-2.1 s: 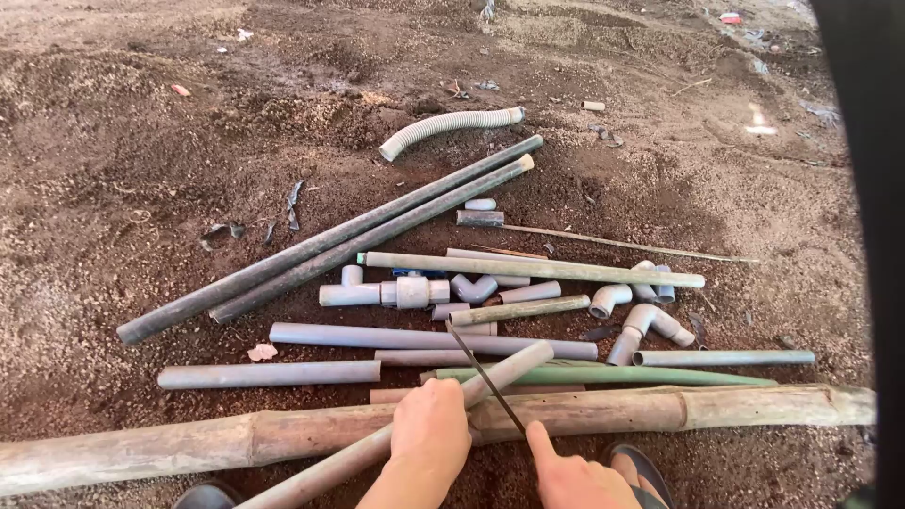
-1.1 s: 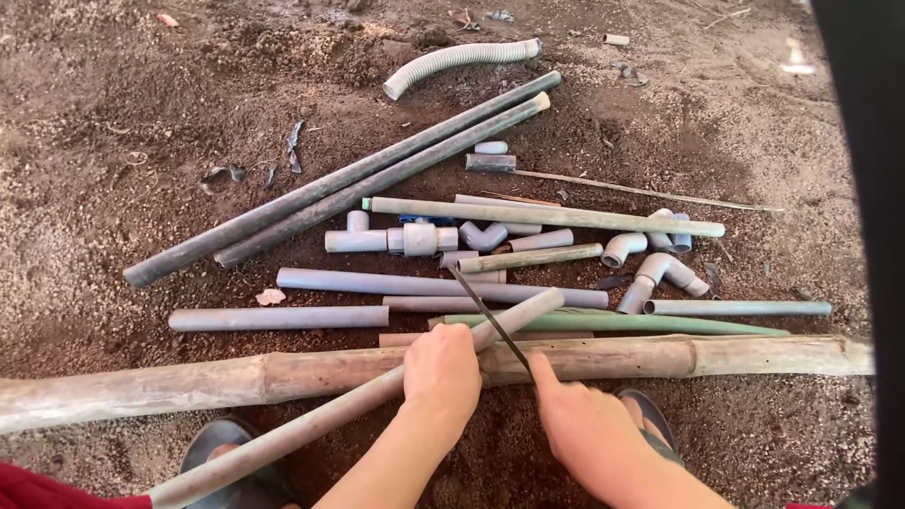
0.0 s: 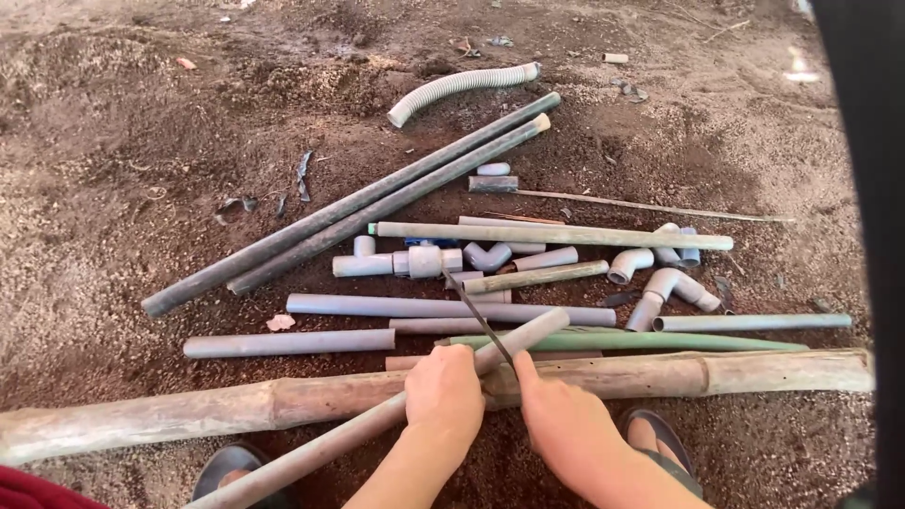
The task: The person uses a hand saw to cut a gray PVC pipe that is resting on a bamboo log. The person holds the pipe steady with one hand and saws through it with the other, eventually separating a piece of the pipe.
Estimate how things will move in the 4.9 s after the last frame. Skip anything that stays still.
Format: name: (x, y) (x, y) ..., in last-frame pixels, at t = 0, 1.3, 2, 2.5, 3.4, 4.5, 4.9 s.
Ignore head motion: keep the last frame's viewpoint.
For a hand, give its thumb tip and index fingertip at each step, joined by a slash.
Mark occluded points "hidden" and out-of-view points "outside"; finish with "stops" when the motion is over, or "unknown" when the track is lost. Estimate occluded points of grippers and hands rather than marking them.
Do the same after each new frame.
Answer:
hand saw blade with taped handle: (506, 355) (510, 353) (511, 361) (506, 353) (511, 355) (521, 356) (648, 286)
left hand: (462, 387)/(467, 383) (470, 381)/(469, 384) (461, 366)/(462, 379) (458, 360)/(457, 373) (461, 369)/(464, 376) (465, 370)/(469, 380) (462, 384)/(467, 375)
right hand: (541, 424)/(532, 379) (532, 399)/(525, 366) (553, 437)/(546, 397) (538, 409)/(531, 379) (549, 418)/(538, 384) (539, 406)/(538, 388) (627, 318)/(634, 308)

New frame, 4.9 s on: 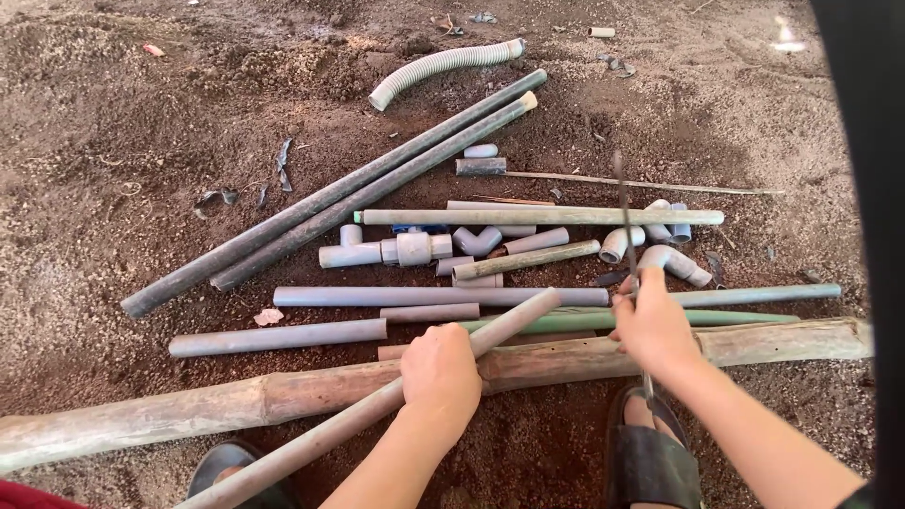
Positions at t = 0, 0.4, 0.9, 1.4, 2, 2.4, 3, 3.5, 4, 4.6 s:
long gray PVC pipe: (373, 406) (339, 394) (344, 413) (351, 392) (360, 387) (364, 392) (366, 394) (362, 389) (357, 387) (364, 393)
hand saw blade with taped handle: (632, 269) (627, 289) (636, 308) stops
light blue-gray PVC pipe: (440, 297) (440, 297) (438, 299) (457, 198) (711, 192) (706, 185) (705, 177) (694, 158) (578, 186) (727, 238)
left hand: (456, 374)/(460, 364) (460, 339)/(446, 317) (492, 341)/(459, 360) (499, 344)/(466, 324) (511, 324)/(479, 306) (512, 331)/(481, 334) (511, 333)/(481, 336) (504, 328)/(472, 328) (501, 321)/(471, 316) (495, 344)/(471, 344)
right hand: (619, 301)/(626, 290) (636, 290)/(631, 259) (550, 311)/(565, 280) (615, 248)/(602, 243) (632, 210)/(622, 214) (626, 214)/(613, 218) (620, 215)/(607, 224) (636, 252)/(638, 246) (589, 293)/(587, 298) (658, 261)/(718, 235)

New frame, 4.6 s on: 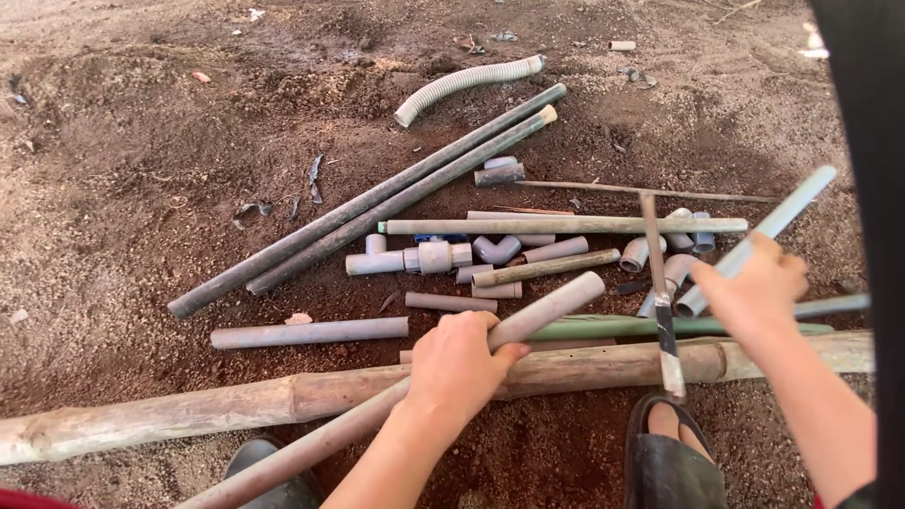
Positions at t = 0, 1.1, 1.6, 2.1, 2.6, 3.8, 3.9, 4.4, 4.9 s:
long gray PVC pipe: (396, 394) (364, 372) (385, 368) (408, 384) (394, 390) (387, 377) (395, 375) (413, 378) (411, 381)
short pale PVC pipe stub: (496, 290) hidden (616, 246) (624, 249) (619, 238) (562, 313) stops
short brownish-gray PVC pipe: (451, 303) (451, 303) (451, 303) (451, 303) (451, 303) (625, 234) (643, 236) (650, 241) (633, 243)
left hand: (522, 349)/(498, 349) (489, 316)/(463, 312) (502, 323)/(478, 324) (518, 339)/(499, 341) (510, 345)/(491, 340) (508, 326)/(489, 321) (513, 327)/(493, 322) (518, 339)/(501, 333) (518, 337)/(506, 335)
right hand: (690, 268)/(755, 240) (532, 270)/(524, 275) (634, 231)/(622, 236) (600, 242)/(619, 237) (578, 300)/(595, 247) (619, 228)/(609, 230) (615, 238)/(608, 236) (608, 253)/(601, 256) (592, 258)/(584, 263)

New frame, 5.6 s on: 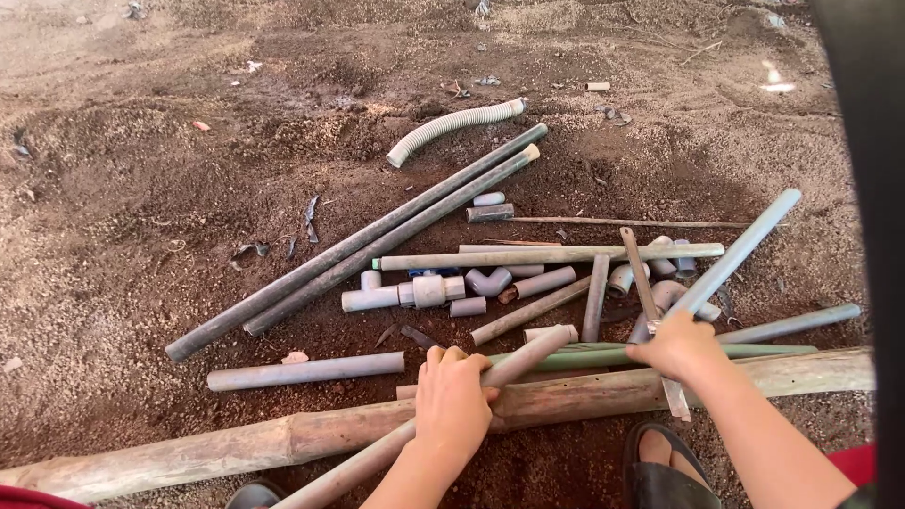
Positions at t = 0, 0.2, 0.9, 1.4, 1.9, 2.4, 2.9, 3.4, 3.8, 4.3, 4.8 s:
long gray PVC pipe: (414, 427) (416, 432) (392, 454) (390, 446) (357, 408) (396, 443) stops
hand saw blade with taped handle: (653, 322) (653, 324) (548, 407) (571, 382) (565, 327) (528, 413) (522, 423) (503, 395) (493, 389) (497, 390) (508, 402)
left hand: (488, 393)/(486, 370) (487, 409)/(486, 377) (469, 427)/(456, 390) (476, 404)/(462, 394) (449, 363)/(434, 337) (465, 410)/(458, 389) (457, 401)/(452, 394) (454, 409)/(455, 412) (453, 404)/(454, 409) (460, 405)/(456, 402) (447, 400)/(451, 400)
right hand: (630, 350)/(675, 330) (655, 364)/(676, 348) (602, 501)/(589, 433) (596, 434)/(589, 439) (590, 407)/(567, 385) (583, 479)/(562, 419) (585, 504)/(571, 455) (533, 437)/(535, 424) (534, 439)/(529, 415) (536, 442)/(533, 426) (549, 460)/(552, 440)

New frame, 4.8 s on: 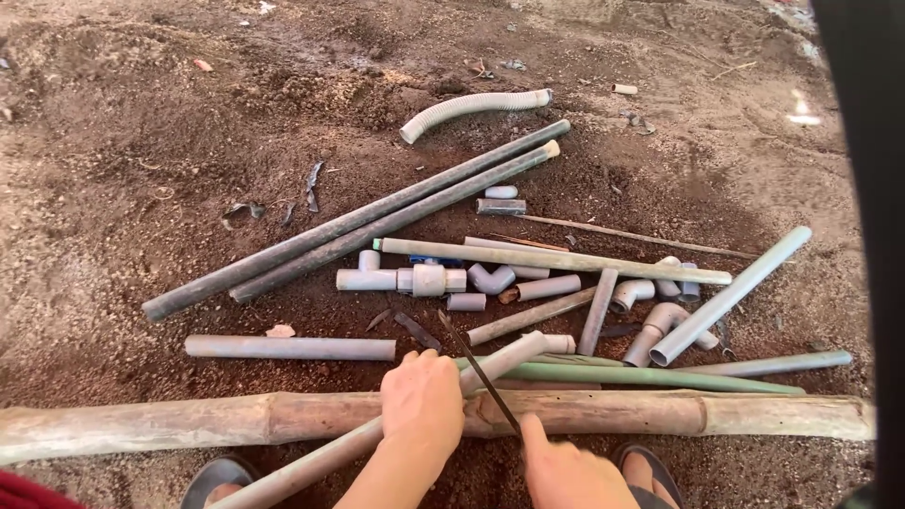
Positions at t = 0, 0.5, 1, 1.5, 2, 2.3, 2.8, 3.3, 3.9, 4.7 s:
hand saw blade with taped handle: (499, 400) (514, 406) (502, 396) (497, 392) (498, 399) (490, 388) (493, 389) (496, 397) (495, 380) (492, 387)
right hand: (533, 463)/(537, 444) (549, 463)/(565, 460) (540, 458)/(541, 435) (542, 465)/(536, 433) (550, 477)/(541, 440) (521, 440)/(522, 421) (531, 472)/(525, 426) (551, 476)/(542, 447) (523, 432)/(523, 412) (535, 453)/(530, 421)

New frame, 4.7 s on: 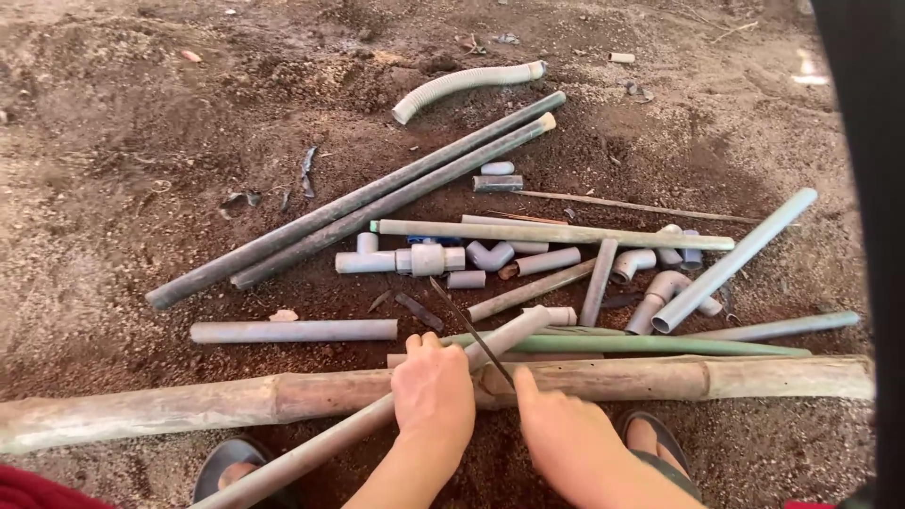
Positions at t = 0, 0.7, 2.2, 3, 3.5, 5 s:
hand saw blade with taped handle: (496, 363) (501, 358) (498, 364) (508, 371) (500, 362) (530, 393)
right hand: (540, 425)/(535, 395) (528, 396)/(524, 376) (532, 410)/(530, 391) (552, 434)/(548, 410) (535, 419)/(535, 399) (577, 463)/(584, 436)

